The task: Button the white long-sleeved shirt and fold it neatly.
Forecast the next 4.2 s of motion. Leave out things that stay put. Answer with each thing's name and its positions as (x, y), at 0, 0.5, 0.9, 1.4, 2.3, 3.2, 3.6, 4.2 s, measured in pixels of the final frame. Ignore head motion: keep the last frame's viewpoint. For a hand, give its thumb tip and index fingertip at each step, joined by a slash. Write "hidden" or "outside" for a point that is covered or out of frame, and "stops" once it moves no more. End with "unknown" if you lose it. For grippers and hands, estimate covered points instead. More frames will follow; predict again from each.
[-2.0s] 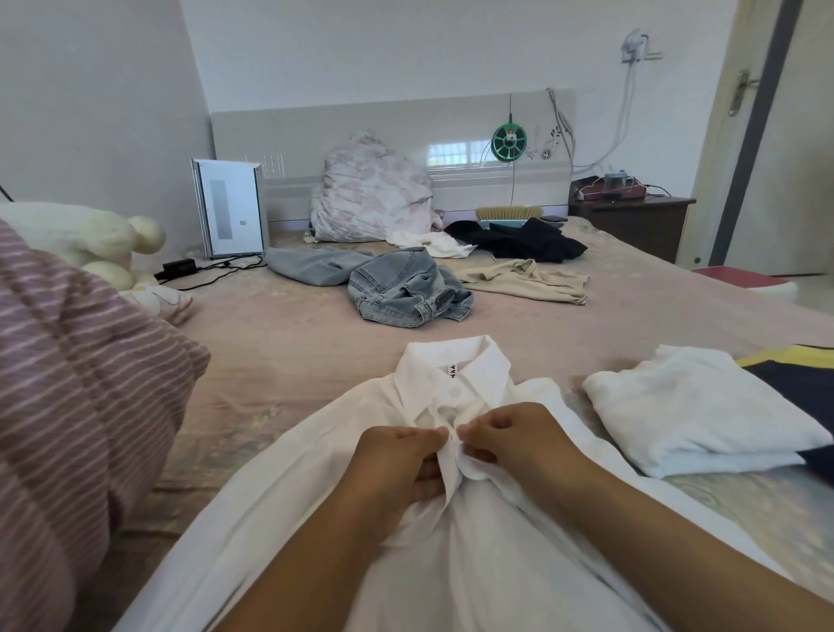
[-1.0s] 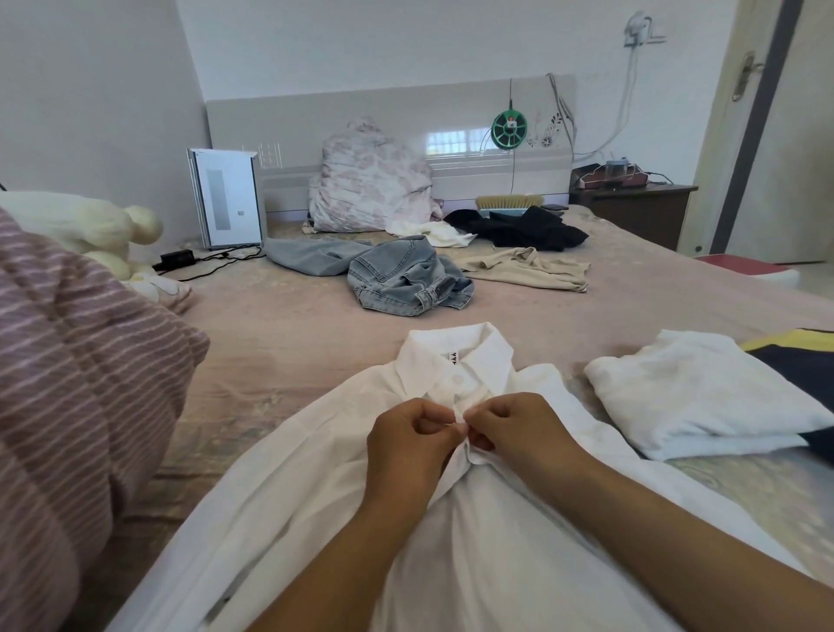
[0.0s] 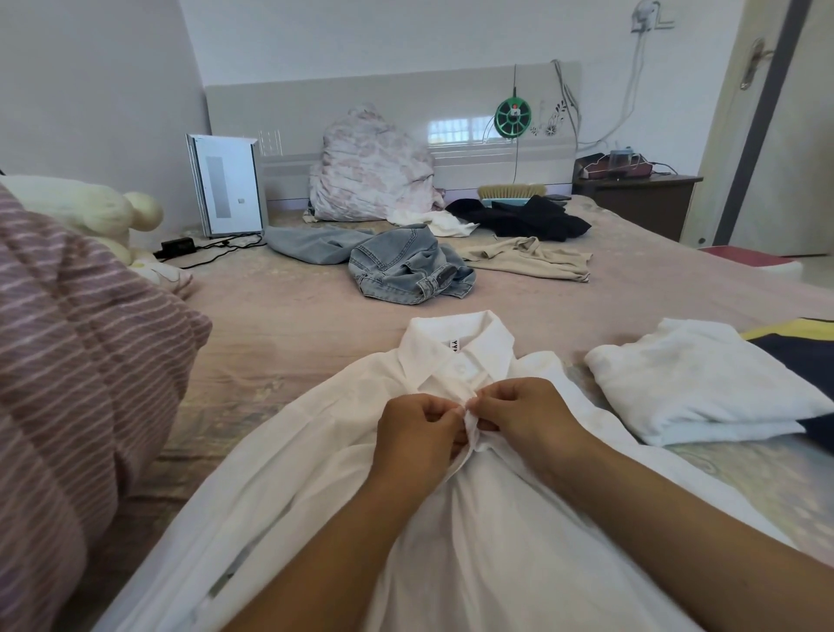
white long-sleeved collared shirt: (464, 495) (463, 495) (464, 494) (465, 496) (470, 511) (481, 527) (485, 531) (485, 532)
left hand: (451, 410)/(458, 418) (441, 398)/(447, 409) (444, 402)/(450, 406) (459, 467)/(436, 445) (471, 432)/(461, 445) (468, 459)/(472, 475) (490, 466)/(468, 474) (476, 461)/(470, 461)
right hand: (468, 408)/(486, 423) (476, 417)/(492, 430) (466, 396)/(494, 416) (485, 408)/(489, 404) (498, 424)/(499, 439) (478, 468)/(491, 445) (484, 458)/(493, 450) (492, 463)/(494, 452)

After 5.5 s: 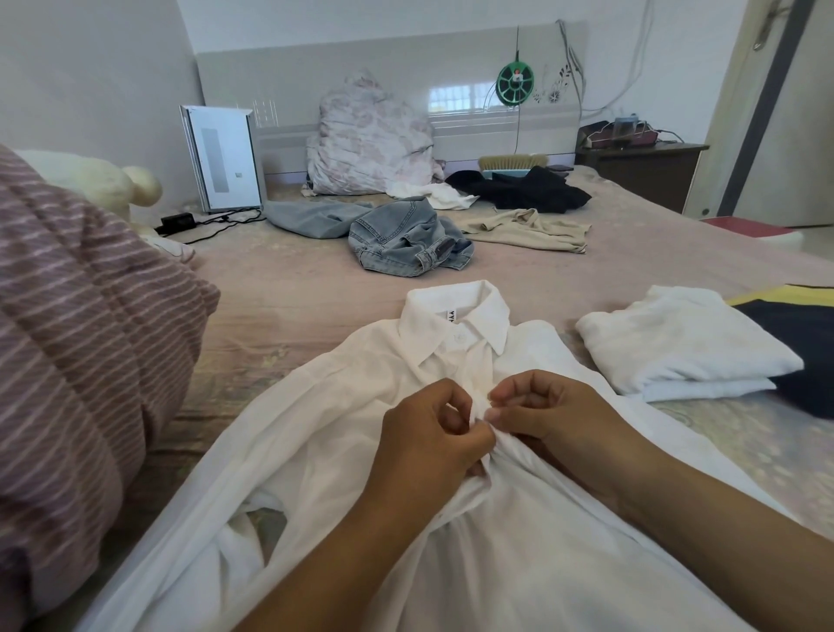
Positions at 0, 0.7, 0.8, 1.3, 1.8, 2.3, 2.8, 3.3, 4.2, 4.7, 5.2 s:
left hand: (469, 425)/(461, 427) (461, 408)/(460, 425) (461, 407)/(460, 425) (459, 408)/(459, 424) (466, 431)/(469, 433) (470, 427)/(469, 440) (461, 429)/(467, 438) (466, 424)/(462, 442) stops
right hand: (478, 417)/(481, 403) (476, 415)/(480, 396) (469, 418)/(477, 399) (475, 421)/(492, 394) (475, 426)/(497, 399) (483, 432)/(491, 418) (474, 431)/(483, 414) (482, 428)/(481, 414) (483, 422)/(474, 427) (471, 424)/(478, 444) (478, 420)/(476, 431)

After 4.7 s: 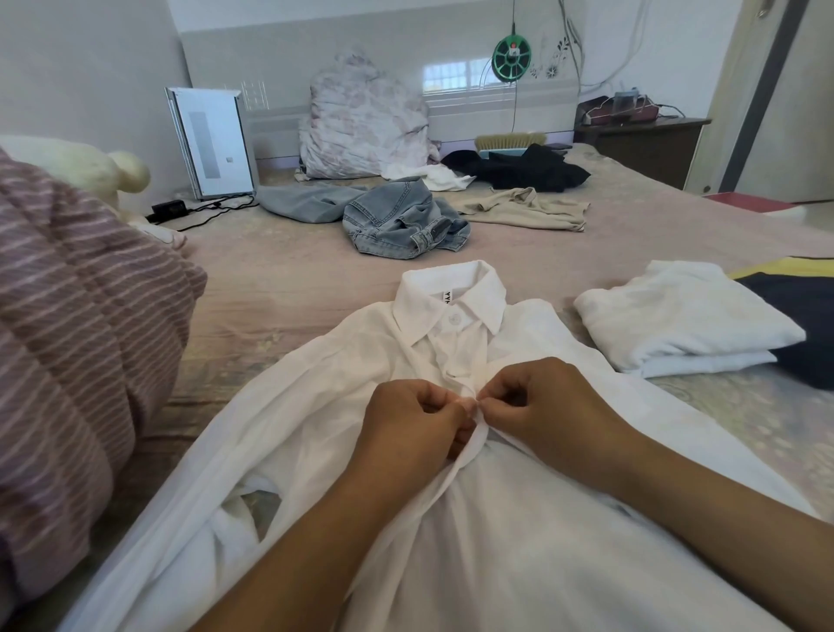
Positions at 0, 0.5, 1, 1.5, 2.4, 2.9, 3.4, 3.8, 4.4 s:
white long-sleeved collared shirt: (469, 465) (469, 465) (476, 493) (497, 518) (545, 577) (532, 592) (525, 572) (529, 566) (526, 545)
left hand: (461, 399)/(458, 414) (459, 398)/(458, 413) (487, 467)/(450, 456) (434, 475)/(439, 477) (506, 514)/(504, 511) (500, 543)/(506, 558) (483, 531)/(494, 537) (510, 487)/(533, 498) (527, 515)/(544, 522)
right hand: (468, 403)/(474, 423) (474, 399)/(473, 410) (498, 398)/(501, 383) (572, 435)/(650, 454) (582, 519)/(572, 500) (553, 533)/(657, 536) (562, 491)/(623, 541) (538, 470)/(578, 539) (532, 518)/(626, 550)

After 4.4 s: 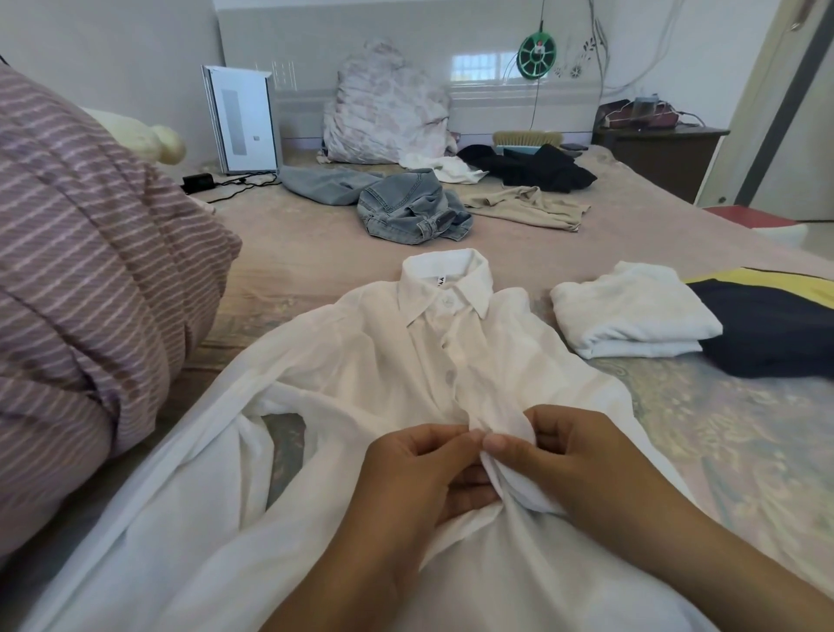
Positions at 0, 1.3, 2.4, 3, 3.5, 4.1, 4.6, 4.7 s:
white long-sleeved collared shirt: (467, 456) (465, 456) (467, 456) (467, 458) (469, 457) (466, 490) (457, 497) (453, 497)
left hand: (471, 437)/(484, 445) (479, 446)/(478, 452) (481, 455)/(482, 460) (480, 460)/(471, 463) (470, 441)/(480, 460) (448, 547)/(429, 495) (432, 503)/(431, 534) (413, 508)/(419, 531)
right hand: (469, 432)/(537, 464) (487, 446)/(534, 476) (492, 435)/(536, 466) (484, 441)/(498, 462) (478, 423)/(509, 452) (523, 491)/(584, 490) (542, 459)/(553, 492) (541, 481)/(534, 491)

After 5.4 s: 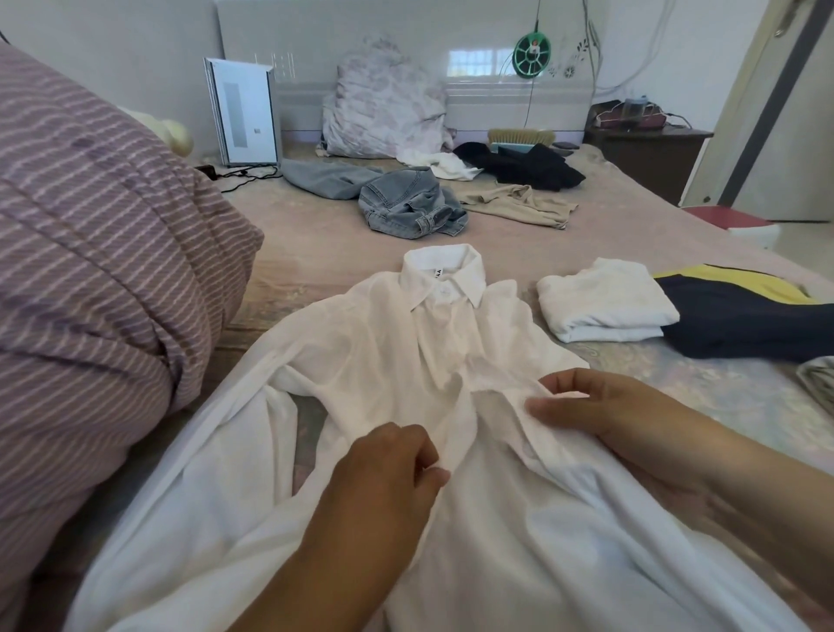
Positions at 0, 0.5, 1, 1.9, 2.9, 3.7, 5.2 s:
white long-sleeved collared shirt: (456, 440) (465, 437) (466, 437) (461, 434) (462, 436) (460, 434) (445, 488)
left hand: (442, 457)/(432, 470) (457, 416)/(439, 396) (482, 436)/(478, 442) (460, 455)/(444, 434) (462, 465)/(443, 440) (482, 460)/(468, 434) (405, 550)/(397, 572)
right hand: (521, 411)/(519, 411) (515, 405)/(501, 389) (482, 435)/(506, 385) (479, 435)/(495, 452) (477, 446)/(503, 480) (478, 450)/(475, 477) (547, 537)/(590, 576)

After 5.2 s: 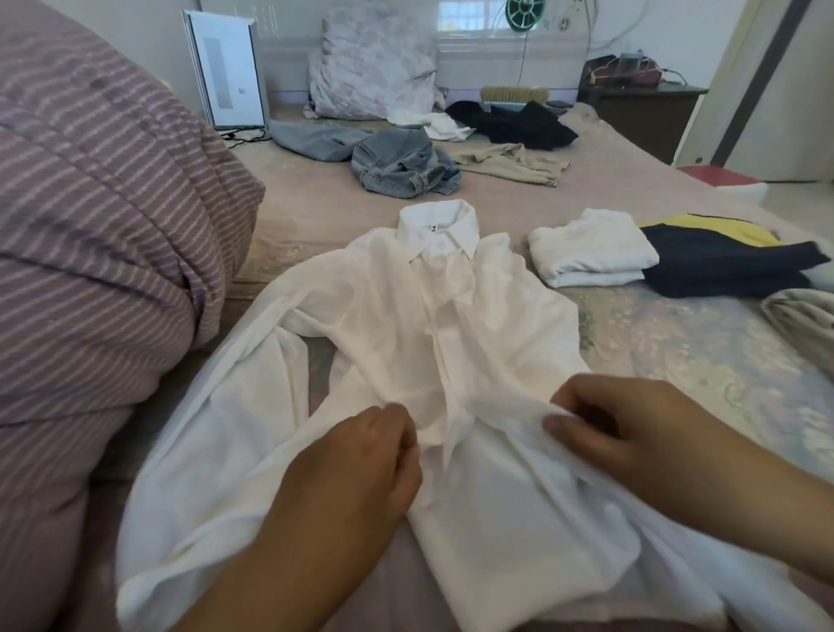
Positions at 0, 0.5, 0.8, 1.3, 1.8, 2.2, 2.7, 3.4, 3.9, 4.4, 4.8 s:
white long-sleeved collared shirt: (447, 395) (444, 384) (449, 379) (448, 373) (444, 360) (450, 356) (464, 358) stops
left hand: (414, 448)/(408, 462) (417, 381)/(414, 397) (417, 399)/(427, 394) (445, 423)/(435, 422) (428, 321)/(436, 358) (438, 300)/(438, 324) (465, 377)/(455, 371) (449, 357)/(433, 350) (443, 371)/(430, 351) (442, 390)/(441, 375) (447, 386)/(454, 393)
right hand: (534, 429)/(569, 454) (524, 346)/(502, 362) (538, 356)/(513, 378) (497, 392)/(488, 371) (484, 368)/(492, 347) (479, 361)/(494, 320) (480, 369)/(498, 339) (473, 375)/(497, 336) (471, 371)/(496, 347) (470, 373)/(497, 353) (469, 384)/(495, 362)

